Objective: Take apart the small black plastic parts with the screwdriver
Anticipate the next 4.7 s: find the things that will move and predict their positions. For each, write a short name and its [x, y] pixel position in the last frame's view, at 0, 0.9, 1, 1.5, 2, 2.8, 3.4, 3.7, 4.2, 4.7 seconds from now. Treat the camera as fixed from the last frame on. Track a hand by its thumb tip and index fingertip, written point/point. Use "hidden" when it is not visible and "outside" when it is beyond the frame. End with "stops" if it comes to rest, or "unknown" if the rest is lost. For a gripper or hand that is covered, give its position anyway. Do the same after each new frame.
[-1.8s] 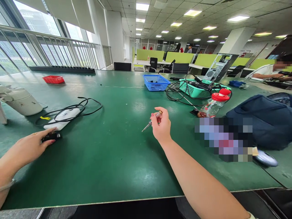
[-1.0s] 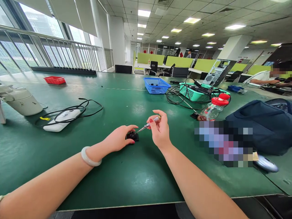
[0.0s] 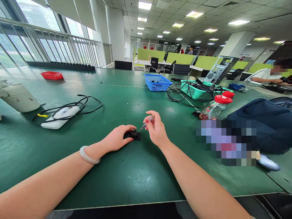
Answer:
clear-handled screwdriver: [145, 125] [145, 125] [146, 124] [138, 131] [148, 123] [149, 121] [149, 124] [149, 126] [151, 124] [154, 122]
small black insert with metal contacts: hidden hidden hidden hidden hidden hidden hidden [137, 136] [128, 151] [128, 151]
flat black plastic cover: [127, 135] [127, 135] [128, 134] [128, 136] [128, 135] [128, 134] [129, 134] [128, 134] [127, 135] [127, 123]
left hand: [133, 139]/[136, 129] [133, 138]/[137, 130] [133, 138]/[136, 129] [134, 139]/[137, 132] [133, 139]/[137, 129] [135, 138]/[135, 132] [135, 137]/[136, 132] [134, 136]/[135, 132] [134, 136]/[138, 130] [124, 125]/[127, 121]
right hand: [146, 119]/[146, 114] [140, 126]/[143, 120] [141, 124]/[144, 118] [138, 133]/[133, 127] [150, 120]/[153, 113] [150, 116]/[153, 110] [150, 116]/[154, 116] [150, 117]/[154, 117] [153, 115]/[155, 111] [156, 114]/[160, 110]

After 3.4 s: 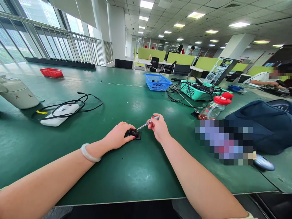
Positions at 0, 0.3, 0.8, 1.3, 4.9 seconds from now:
clear-handled screwdriver: [148, 123] [148, 125] [151, 123] [153, 121] [155, 121]
black plastic housing: [136, 134] [135, 134] [134, 133] [62, 136] [62, 136]
small black insert with metal contacts: hidden [136, 135] [128, 149] stops
flat black plastic cover: [128, 133] [128, 133] [127, 134] [126, 122] [38, 141]
left hand: [134, 136]/[135, 131] [133, 135]/[135, 131] [134, 134]/[137, 129] [124, 124]/[127, 120] [43, 142]/[47, 130]
right hand: [150, 115]/[154, 115] [149, 116]/[153, 116] [152, 114]/[155, 110] [156, 113]/[159, 109] [158, 112]/[161, 108]

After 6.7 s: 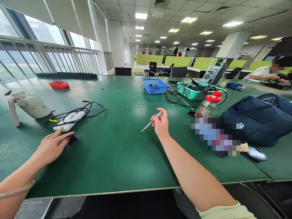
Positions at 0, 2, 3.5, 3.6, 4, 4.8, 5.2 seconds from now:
black plastic housing: [72, 139] hidden [75, 139] [76, 139] [126, 133] [138, 134] [138, 134]
flat black plastic cover: hidden hidden [66, 141] [68, 141] [121, 132] [132, 132] [131, 133]
right hand: [153, 114]/[156, 110] [150, 116]/[152, 111] [151, 116]/[153, 112] [151, 116]/[153, 112] [151, 115]/[154, 110] [147, 117]/[149, 111] [148, 116]/[150, 109]

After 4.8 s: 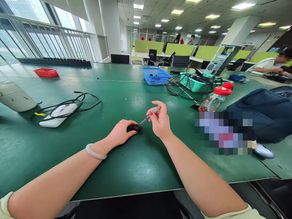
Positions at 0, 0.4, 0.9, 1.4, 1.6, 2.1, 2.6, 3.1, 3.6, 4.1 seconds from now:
clear-handled screwdriver: [149, 116] [150, 115] [151, 115] [150, 119] [150, 119] [150, 117] [151, 117] [149, 117] [154, 117] [156, 116]
left hand: [136, 131]/[138, 126] [136, 131]/[137, 125] [136, 131]/[138, 126] [136, 131]/[137, 126] [137, 131]/[138, 126] [135, 132]/[136, 125] [134, 132]/[136, 125] [134, 132]/[136, 125] [125, 123]/[128, 120] [139, 137]/[141, 131]
right hand: [149, 111]/[151, 104] [150, 110]/[152, 102] [152, 107]/[155, 103] [152, 111]/[157, 111] [152, 111]/[157, 111] [150, 111]/[153, 105] [147, 114]/[150, 106] [142, 115]/[148, 109] [152, 109]/[156, 106] [154, 109]/[157, 105]

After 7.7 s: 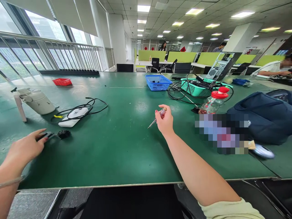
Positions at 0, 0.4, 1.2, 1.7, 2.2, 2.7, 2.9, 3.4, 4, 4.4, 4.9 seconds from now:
clear-handled screwdriver: [157, 118] [157, 118] [159, 117] [154, 117] [154, 118] [153, 119] [152, 120] [153, 120] [154, 119] [151, 121] [154, 120]
black plastic housing: [64, 134] [64, 133] [138, 127] [142, 128] [142, 129] [142, 128] [142, 129] [142, 128] [142, 130] [141, 131] [141, 128]
small black insert with metal contacts: [53, 138] hidden hidden hidden hidden hidden hidden hidden [142, 126] [143, 133] [144, 140]
flat black plastic cover: [42, 137] hidden hidden [136, 128] stops
left hand: [47, 133]/[45, 129] [64, 132]/[70, 129] [137, 131]/[140, 128] [141, 132]/[144, 122] [142, 131]/[144, 124] [142, 131]/[144, 125] [142, 131]/[145, 125] [142, 130]/[145, 125] [143, 129]/[146, 124] [145, 138]/[150, 124] [141, 131]/[143, 119]
right hand: [156, 111]/[158, 108] [156, 111]/[159, 108] [158, 107]/[161, 107] [154, 110]/[157, 110] [155, 108]/[159, 111] [155, 113]/[157, 115] [155, 113]/[156, 115] [157, 112]/[158, 114] [157, 112]/[158, 113] [151, 111]/[155, 114] [152, 110]/[156, 112]

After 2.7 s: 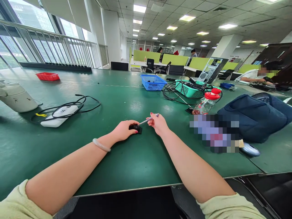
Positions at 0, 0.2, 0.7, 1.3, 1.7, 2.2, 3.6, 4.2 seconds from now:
clear-handled screwdriver: [149, 120] [148, 121] [149, 120] [150, 120] [147, 122] [150, 120] [149, 117] [154, 116]
small black insert with metal contacts: hidden hidden hidden [137, 127] [138, 135] [139, 142] stops
left hand: [137, 132]/[140, 126] [137, 132]/[140, 126] [138, 131]/[140, 126] [139, 130]/[142, 124] [141, 140]/[146, 124] [136, 132]/[139, 120] [133, 125]/[138, 120] [144, 133]/[142, 123]
right hand: [151, 113]/[153, 115] [151, 114]/[152, 115] [153, 113]/[154, 114] [153, 113]/[154, 113] [147, 111]/[151, 114] [148, 110]/[153, 112] [149, 112]/[151, 112] [157, 108]/[158, 109]

